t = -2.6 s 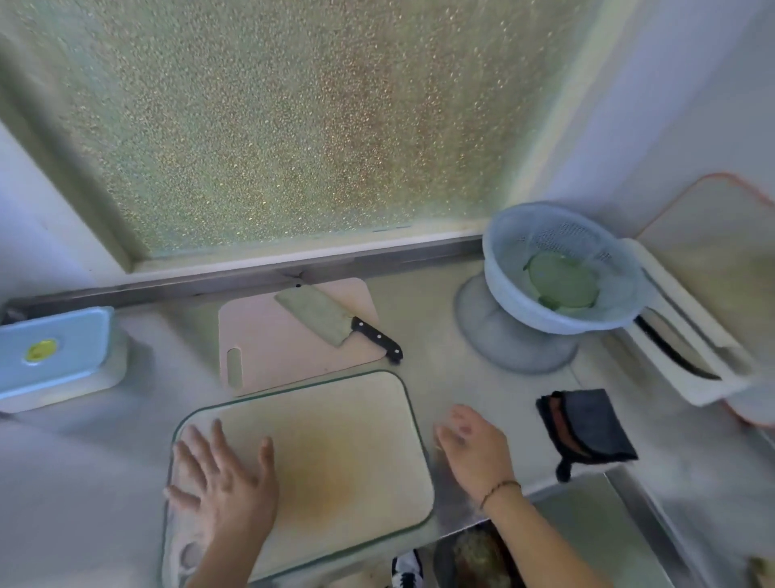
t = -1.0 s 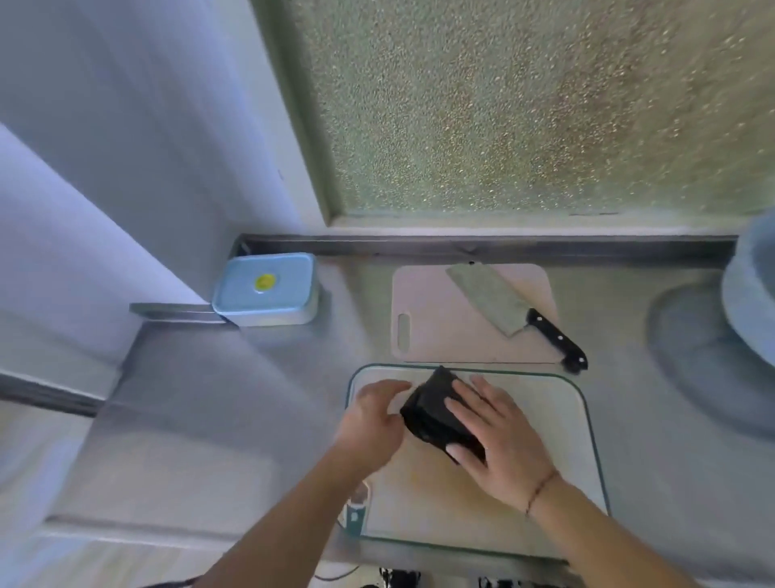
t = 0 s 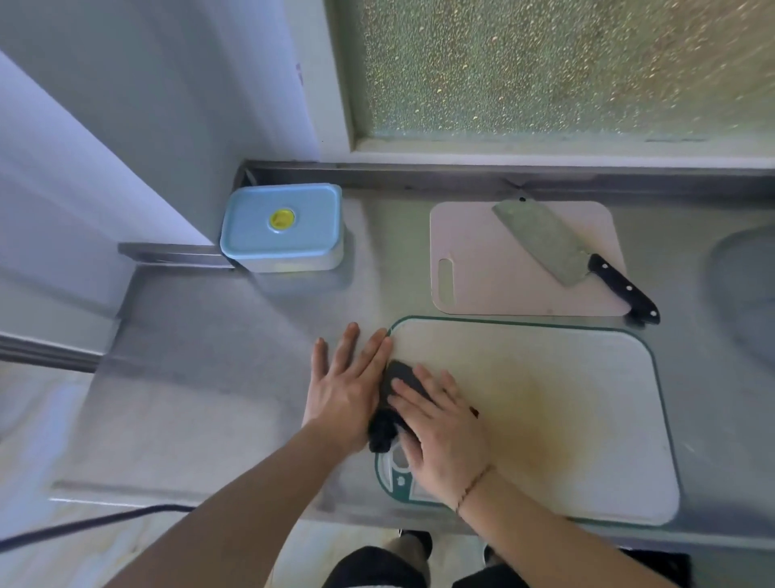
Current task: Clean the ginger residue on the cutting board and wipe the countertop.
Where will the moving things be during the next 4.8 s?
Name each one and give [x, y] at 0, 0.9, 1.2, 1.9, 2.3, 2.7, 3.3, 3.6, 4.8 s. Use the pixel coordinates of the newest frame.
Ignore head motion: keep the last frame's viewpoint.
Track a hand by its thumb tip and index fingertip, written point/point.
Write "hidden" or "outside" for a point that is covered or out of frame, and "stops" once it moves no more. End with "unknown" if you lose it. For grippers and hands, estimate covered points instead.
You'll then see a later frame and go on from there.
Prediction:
dark grey cleaning cloth: [400, 404] [416, 346] [576, 346] [556, 357] [582, 403] [422, 468] [614, 465] [420, 491] [563, 364]
right hand: [400, 426]/[393, 403] [409, 368]/[399, 341] [596, 398]/[588, 348] [556, 404]/[555, 358] [607, 442]/[587, 405] [436, 501]/[413, 479] [627, 511]/[611, 460] [424, 526]/[403, 496] [594, 393]/[577, 369]

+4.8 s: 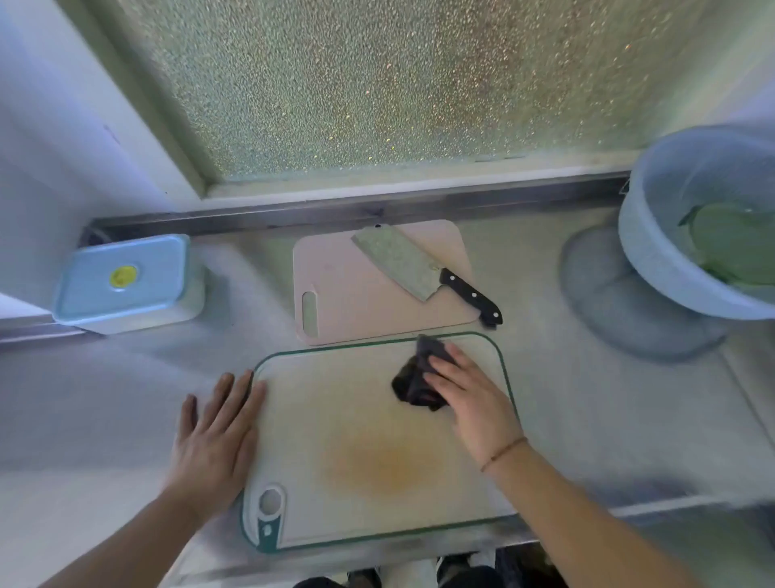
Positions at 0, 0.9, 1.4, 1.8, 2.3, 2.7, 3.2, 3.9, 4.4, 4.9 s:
dark grey cleaning cloth: [424, 373] [502, 338] [472, 480] [601, 484] [537, 450] [578, 422] [544, 441] [549, 461] [641, 389] [515, 378]
cleaver with black handle: [424, 270] [429, 270] [431, 347] [459, 387] [542, 516] [546, 493] [608, 435] [576, 439] [448, 455] [329, 405]
left hand: [250, 424]/[258, 383] [387, 354]/[399, 338] [454, 392]/[472, 408] [451, 443]/[457, 467] [514, 510]/[510, 543] [515, 510]/[510, 535] [495, 486]/[493, 509] [511, 515]/[486, 514] [435, 465]/[398, 501] [314, 461]/[295, 487]
right hand: [452, 397]/[434, 377] [456, 297]/[481, 302] [444, 432]/[450, 412] [596, 480]/[589, 451] [579, 462]/[534, 427] [621, 449]/[596, 416] [526, 480]/[511, 445] [556, 487]/[535, 471] [666, 393]/[650, 372] [540, 390]/[538, 366]

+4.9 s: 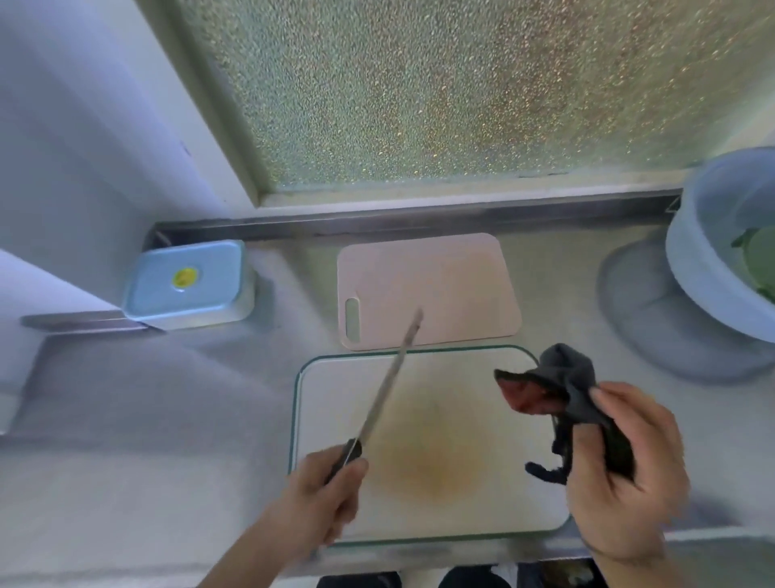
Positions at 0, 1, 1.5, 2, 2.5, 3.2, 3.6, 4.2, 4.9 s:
dark grey cleaning cloth: [567, 400] [655, 429] [511, 361] [359, 261] [409, 266] [489, 276] [424, 314] [493, 249] [619, 398]
cleaver with black handle: [375, 412] [482, 432] [380, 465] [366, 444] stops
left hand: [366, 466]/[345, 489] [465, 473]/[425, 496] [339, 506]/[311, 491] [324, 402]/[318, 410] [362, 356]/[347, 346] [363, 331]/[355, 328] [383, 332]/[389, 312] [487, 356]/[437, 311] [490, 368]/[448, 319]
right hand: [593, 413]/[590, 389] [689, 435]/[670, 412] [532, 358]/[520, 342] [370, 267]/[360, 251] [421, 287]/[414, 276] [491, 306]/[480, 284] [430, 346]/[408, 341] [506, 256]/[489, 230] [659, 395]/[622, 404]

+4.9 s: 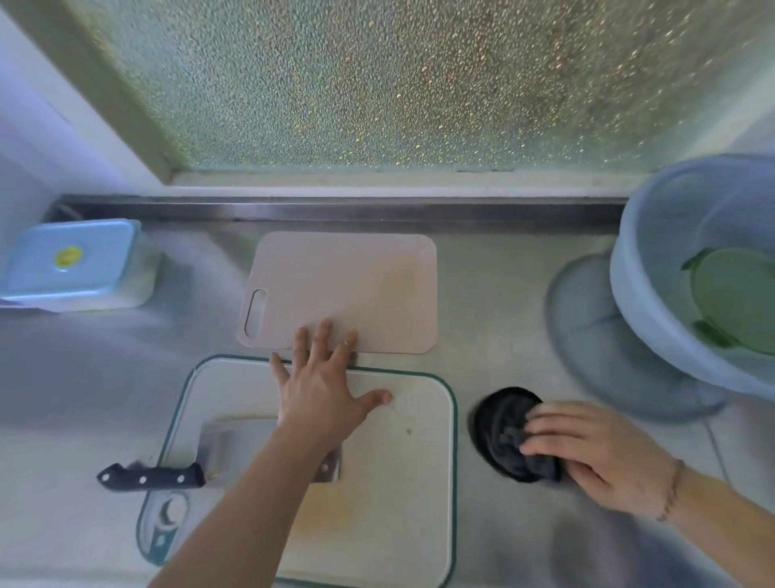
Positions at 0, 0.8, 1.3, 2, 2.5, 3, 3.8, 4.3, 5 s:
dark grey cleaning cloth: [515, 434] [481, 329] [518, 486] [563, 467] [583, 490] [719, 474] [493, 451] [511, 536] [535, 551]
left hand: [388, 384]/[354, 324] [437, 491]/[416, 439] [434, 484]/[419, 437] [458, 547]/[433, 463] [460, 539]/[443, 458] outside/[442, 537] [424, 585]/[423, 538] outside outside
right hand: [556, 436]/[518, 441] [482, 336]/[471, 315] [532, 468]/[496, 458] [611, 458]/[569, 437] [608, 540]/[567, 509] [715, 520]/[700, 476] [497, 463]/[463, 447] [522, 564]/[490, 509] outside

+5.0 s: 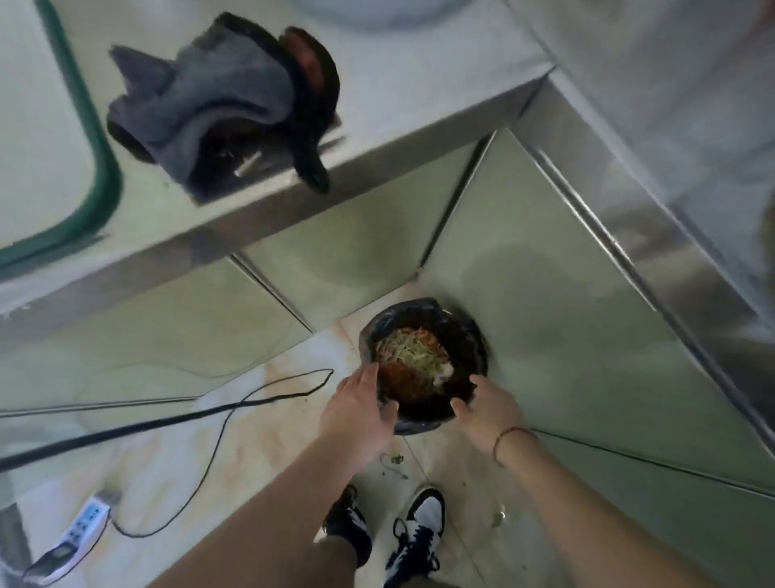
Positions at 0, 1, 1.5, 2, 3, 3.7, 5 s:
dark grey cleaning cloth: [224, 103] [224, 103] [224, 103] [210, 99] [287, 304] outside [433, 347]
trash bin with black liner: [423, 364] [443, 405] [435, 440] [342, 419] [356, 383] [377, 365] [374, 420]
left hand: [395, 393]/[376, 354] [396, 406]/[370, 389] [236, 485]/[250, 494] [151, 532]/[143, 534] [206, 504]/[204, 485] [236, 495]/[229, 492] [210, 497]/[197, 493]
right hand: [450, 399]/[466, 379] [490, 467]/[489, 448] [594, 499]/[580, 484] [175, 85]/outside [238, 223]/[232, 227] unknown

